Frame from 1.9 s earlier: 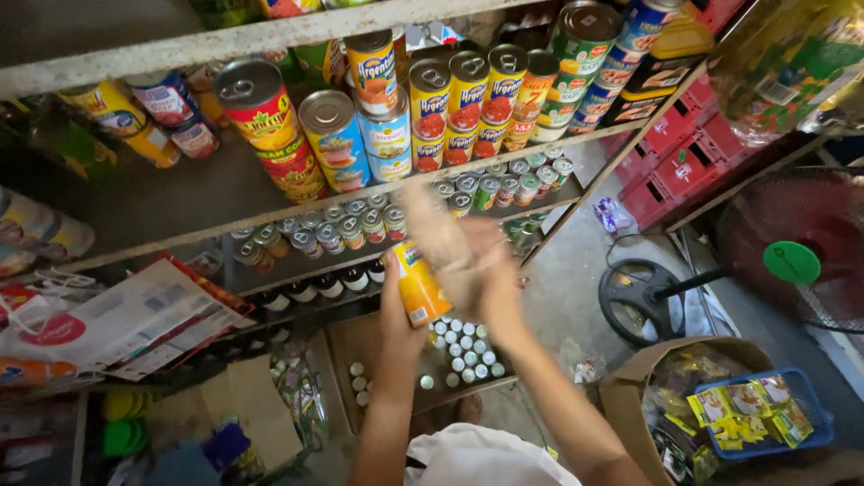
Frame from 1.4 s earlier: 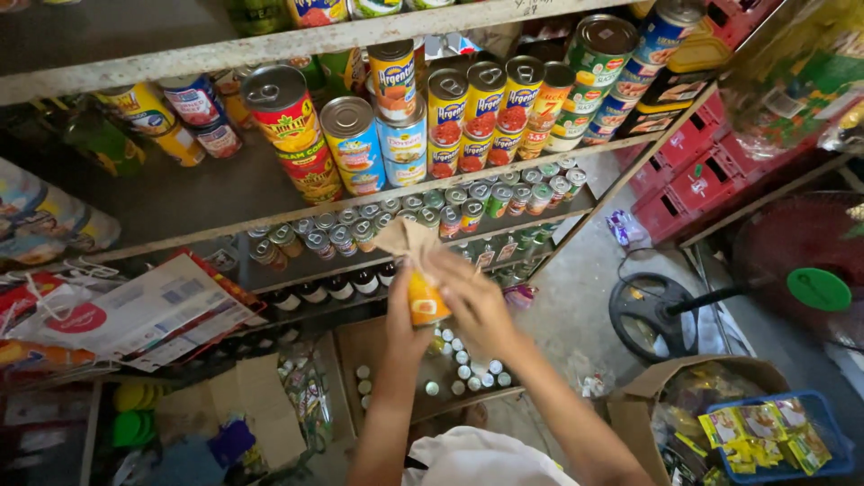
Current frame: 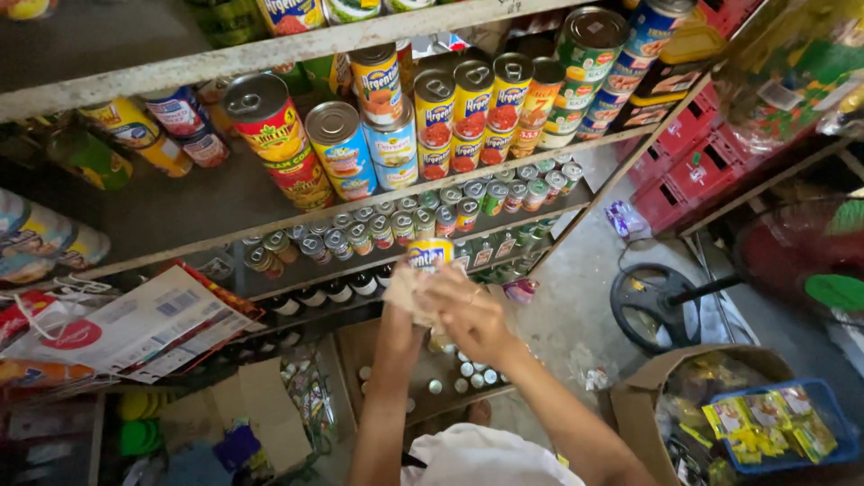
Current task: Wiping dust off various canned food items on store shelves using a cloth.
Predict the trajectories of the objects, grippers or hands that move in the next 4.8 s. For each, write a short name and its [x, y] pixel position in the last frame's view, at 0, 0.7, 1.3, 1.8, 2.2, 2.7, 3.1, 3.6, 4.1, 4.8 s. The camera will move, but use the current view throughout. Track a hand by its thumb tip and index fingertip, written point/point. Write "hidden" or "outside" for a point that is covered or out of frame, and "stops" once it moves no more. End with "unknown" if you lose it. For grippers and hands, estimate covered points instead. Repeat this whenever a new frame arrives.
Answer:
beige wiping cloth: [412, 290] [457, 295] [425, 309] [329, 246] [317, 213] [320, 214] [331, 226] [446, 210] [472, 220] [462, 296]
yellow-orange Argentina meat loaf can: [431, 263] [439, 272] [348, 257] [152, 8] outside [187, 2] [176, 6] stops
yellow-orange Argentina meat loaf can: [377, 84] [377, 84] [377, 84] [377, 84] [377, 84] [377, 84] [377, 84] [382, 79] [397, 120] [439, 295]
left hand: [401, 274]/[420, 263] [419, 277]/[432, 260] [350, 266]/[339, 252] [179, 30]/outside [187, 6]/outside [199, 32]/outside [194, 40]/outside [383, 99]/[349, 63] [427, 144]/[379, 102] [464, 296]/[437, 261]
right hand: [444, 313]/[424, 299] [475, 266]/[468, 231] [414, 281]/[403, 251] [272, 134]/[219, 69] [208, 117]/[176, 42] [229, 128]/[200, 40] [261, 151]/[230, 103] [401, 114]/[408, 69] [478, 152]/[465, 127] [459, 304]/[451, 287]

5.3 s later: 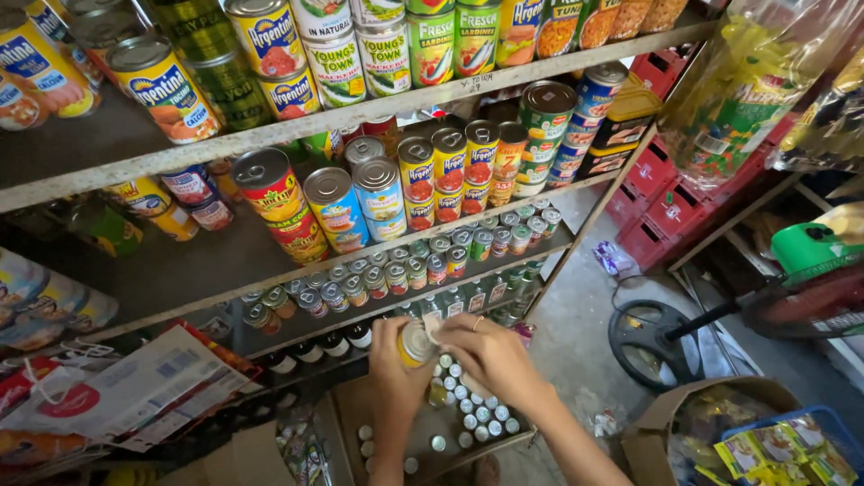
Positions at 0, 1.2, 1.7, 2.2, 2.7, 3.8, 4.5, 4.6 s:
beige wiping cloth: [440, 335] [431, 323] [419, 324] [439, 355] [421, 335] [369, 339] [414, 299] [415, 294]
yellow-orange Argentina meat loaf can: [416, 344] [420, 339] [409, 343] [390, 329] [382, 330] [378, 306] [398, 326] [398, 326]
left hand: [439, 352]/[413, 321] [443, 333]/[419, 313] [436, 335]/[408, 314] [360, 311]/[394, 306] [350, 320]/[379, 313] [400, 336]/[375, 307] [380, 327]/[399, 315] [377, 324]/[396, 312]
right hand: [448, 349]/[442, 336] [445, 364]/[425, 348] [429, 358]/[416, 330] [431, 349]/[428, 331] [419, 345]/[400, 331] [404, 338]/[401, 323] [412, 317]/[405, 289] [414, 313]/[407, 289]

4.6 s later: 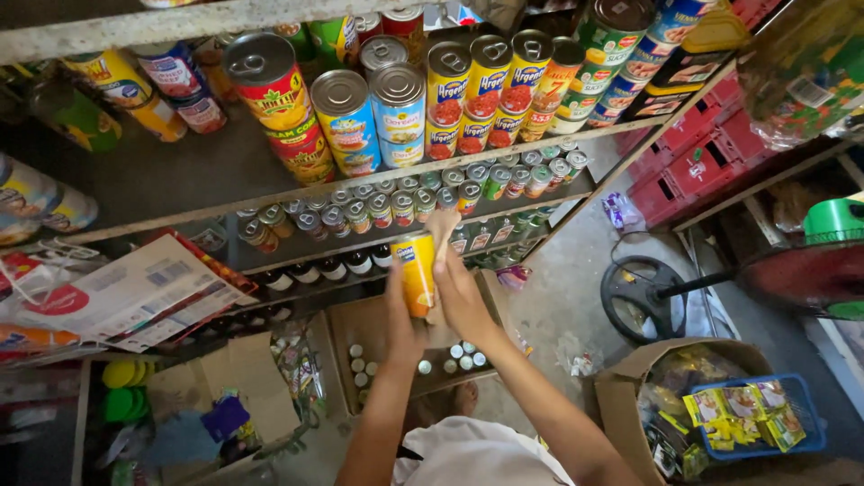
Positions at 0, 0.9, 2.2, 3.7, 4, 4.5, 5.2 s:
beige wiping cloth: [441, 243] [441, 266] [385, 328] [280, 143] stops
yellow-orange Argentina meat loaf can: [417, 275] [422, 269] [321, 263] outside outside outside outside
left hand: [393, 270]/[413, 258] [408, 276]/[427, 264] [287, 283]/[300, 262] outside outside outside outside
right hand: [440, 265]/[432, 237] [451, 269]/[453, 227] [365, 288]/[380, 296] [164, 3]/outside [171, 3]/outside [163, 4]/outside [169, 13]/outside

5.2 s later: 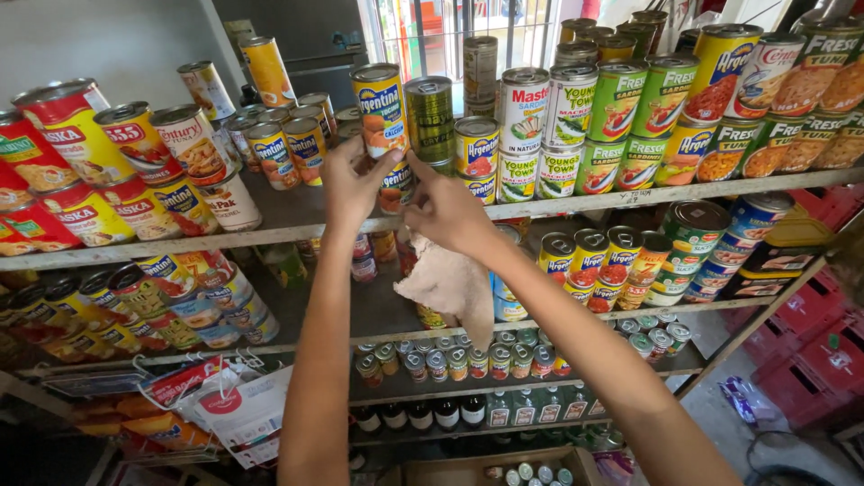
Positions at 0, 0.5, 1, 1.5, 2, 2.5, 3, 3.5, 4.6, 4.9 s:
beige wiping cloth: [451, 286] [454, 286] [458, 294] [517, 437] [529, 461] outside [534, 369] [519, 377] [575, 434] [542, 415]
yellow-orange Argentina meat loaf can: [381, 111] [384, 109] [384, 109] [365, 140] hidden hidden hidden hidden hidden hidden
yellow Argentina corned beef can: [499, 353] [499, 353] [499, 353] [499, 353] [499, 353] [499, 353] [496, 347] [501, 345] [541, 419] [529, 430]
left hand: [399, 152]/[389, 141] [400, 152]/[390, 147] [393, 160]/[381, 150] [508, 417]/[498, 397] [519, 456]/outside [529, 463]/[521, 464] [501, 360]/[496, 344] [513, 370]/[484, 337] [561, 430]/[545, 395] [562, 451]/[532, 402]
right hand: [409, 216]/[409, 147] [412, 213]/[414, 147] [422, 224]/[422, 180] [524, 376]/[514, 378] [540, 459]/[535, 434] [541, 462]/[544, 456] [503, 358]/[503, 336] [514, 360]/[514, 331] [588, 440]/[566, 420] [568, 445]/[547, 429]

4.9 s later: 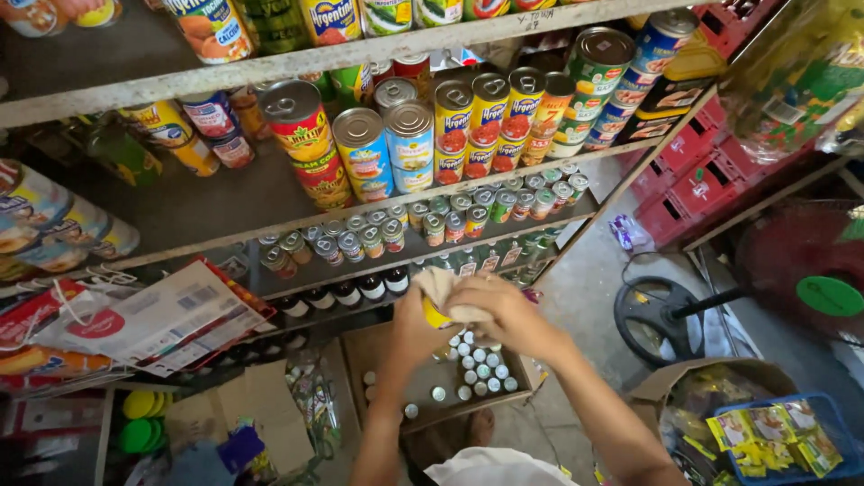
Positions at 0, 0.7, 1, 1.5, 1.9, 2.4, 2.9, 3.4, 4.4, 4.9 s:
beige wiping cloth: [448, 292] [437, 289] [425, 280] [443, 313] [378, 277] [422, 271] [452, 323] [449, 343] [395, 313] [265, 191]
yellow Argentina corned beef can: [436, 308] [404, 281] [393, 279] [388, 283] [398, 285] [410, 287] [444, 273] [432, 277] [300, 243] [87, 18]
left hand: [471, 320]/[440, 279] [383, 263]/[401, 258] [375, 267]/[389, 261] [365, 269]/[384, 260] [400, 277]/[388, 256] [395, 274]/[414, 268] [422, 280]/[427, 295] [406, 277]/[414, 266] [285, 245]/[294, 227] [131, 62]/[26, 2]
right hand: [474, 315]/[453, 305] [447, 312]/[428, 294] [443, 314]/[426, 308] [450, 313]/[435, 307] [388, 304]/[372, 269] [432, 272]/[434, 229] [468, 275]/[456, 254] [458, 272]/[461, 246] [339, 269]/[324, 237] [153, 94]/[132, 36]

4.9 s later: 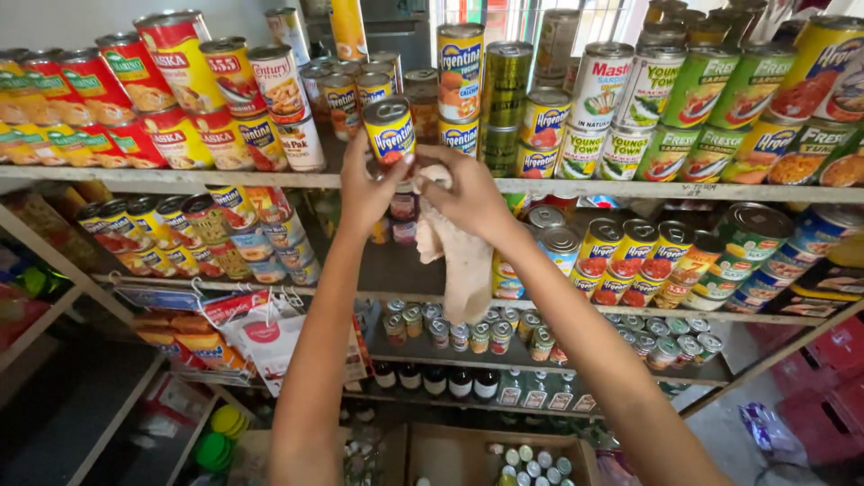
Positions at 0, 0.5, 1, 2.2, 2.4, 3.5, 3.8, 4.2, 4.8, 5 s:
beige wiping cloth: [459, 257] [456, 269] [463, 275] [528, 374] [524, 363] [578, 433] [567, 403] [561, 408] [564, 419] [571, 428]
yellow Argentina corned beef can: [390, 134] [416, 132] [423, 134] [412, 156] stops
yellow Argentina corned beef can: hidden hidden hidden [508, 331] [506, 325] [541, 393] [543, 393] [537, 399] [543, 399] [546, 404]
left hand: [406, 161]/[373, 124] [422, 152]/[409, 123] [429, 154]/[415, 128] [501, 346]/[500, 323] [506, 337]/[499, 319] [553, 412]/[541, 382] [568, 421]/[549, 385] [552, 419]/[541, 380] stops
right hand: [423, 182]/[422, 149] [412, 205]/[427, 147] [418, 211]/[430, 154] [511, 340]/[517, 316] [507, 337]/[509, 315] [595, 391]/[602, 384] [568, 418]/[558, 393] [573, 417]/[561, 392] [571, 424]/[556, 397] [574, 402]/[566, 380]

